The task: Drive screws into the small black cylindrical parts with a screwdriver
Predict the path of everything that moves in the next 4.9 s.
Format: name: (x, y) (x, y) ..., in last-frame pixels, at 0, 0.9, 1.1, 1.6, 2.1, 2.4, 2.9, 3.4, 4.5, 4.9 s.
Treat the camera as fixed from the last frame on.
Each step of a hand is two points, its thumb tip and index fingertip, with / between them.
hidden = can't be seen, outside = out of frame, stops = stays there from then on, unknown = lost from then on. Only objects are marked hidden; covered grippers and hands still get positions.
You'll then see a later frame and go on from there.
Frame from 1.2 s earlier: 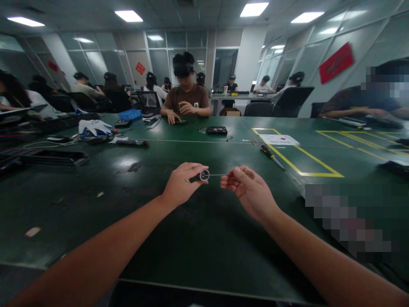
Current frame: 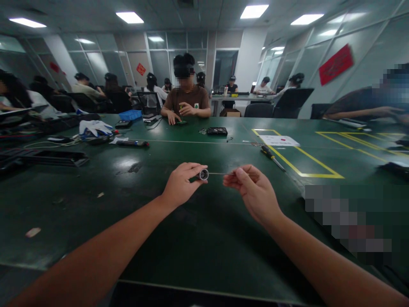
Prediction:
small screwdriver with amber handle: (231, 175) (231, 181) (230, 180) (229, 183) (230, 182) (230, 182) (230, 181) (231, 180) (230, 181) (229, 184)
right hand: (236, 168)/(234, 173) (227, 179)/(227, 180) (226, 179)/(226, 180) (224, 181)/(226, 183) (225, 181)/(225, 182) (225, 180)/(225, 183) (225, 179)/(226, 181) (227, 179)/(227, 180) (225, 180)/(224, 180) (225, 182)/(224, 183)

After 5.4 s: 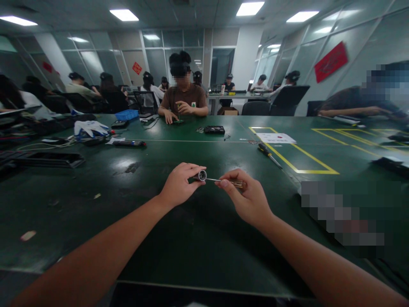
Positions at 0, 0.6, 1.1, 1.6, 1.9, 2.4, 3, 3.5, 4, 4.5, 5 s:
small screwdriver with amber handle: (225, 182) (225, 179) (218, 187) (218, 186) (218, 185) (221, 185) (224, 180) (222, 180) (222, 179) (224, 175) (228, 170)
right hand: (221, 180)/(221, 181) (219, 180)/(218, 177) (215, 186)/(212, 193) (216, 186)/(212, 194) (215, 185)/(212, 194) (218, 184)/(211, 186) (222, 182)/(220, 179) (221, 181)/(218, 177) (223, 182)/(217, 177) (222, 174)/(221, 170) (233, 165)/(229, 168)

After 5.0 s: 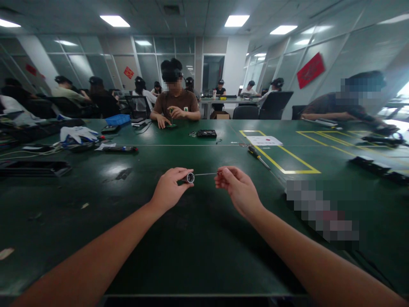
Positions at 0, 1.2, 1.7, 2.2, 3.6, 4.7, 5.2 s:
small screwdriver with amber handle: (217, 174) (213, 180) (213, 181) (212, 181) (211, 182) (211, 176) (211, 183)
right hand: (221, 169)/(218, 171) (214, 181)/(210, 178) (212, 183)/(208, 178) (212, 182)/(208, 179) (210, 184)/(205, 179) (211, 177)/(207, 175) (209, 182)/(203, 183)

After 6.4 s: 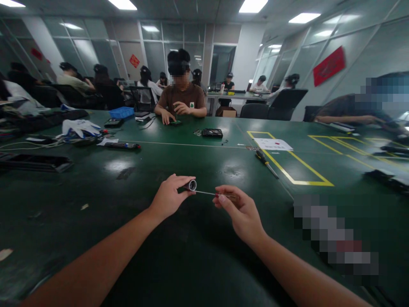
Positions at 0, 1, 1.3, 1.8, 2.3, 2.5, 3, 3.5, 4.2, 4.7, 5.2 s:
small screwdriver with amber handle: (217, 195) (217, 193) (217, 193) (217, 193) (215, 192) (217, 191) (222, 186) (218, 192) (218, 187) (218, 191) (221, 187)
right hand: (218, 195)/(214, 190) (217, 195)/(214, 191) (216, 195)/(213, 192) (216, 195)/(213, 191) (213, 196)/(212, 191) (217, 192)/(212, 188) (229, 181)/(223, 184) (218, 191)/(213, 188) (225, 184)/(219, 185) (219, 190)/(215, 187) (228, 184)/(223, 185)

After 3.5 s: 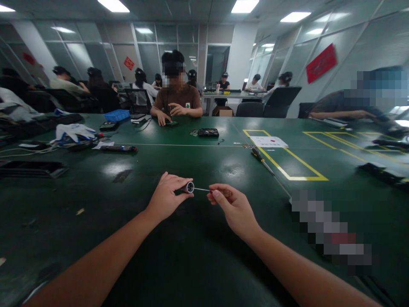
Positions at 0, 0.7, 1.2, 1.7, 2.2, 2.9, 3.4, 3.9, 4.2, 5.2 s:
right hand: (212, 191)/(208, 187) (219, 183)/(214, 185) (213, 189)/(209, 187) (221, 183)/(217, 184) (210, 195)/(206, 190) stops

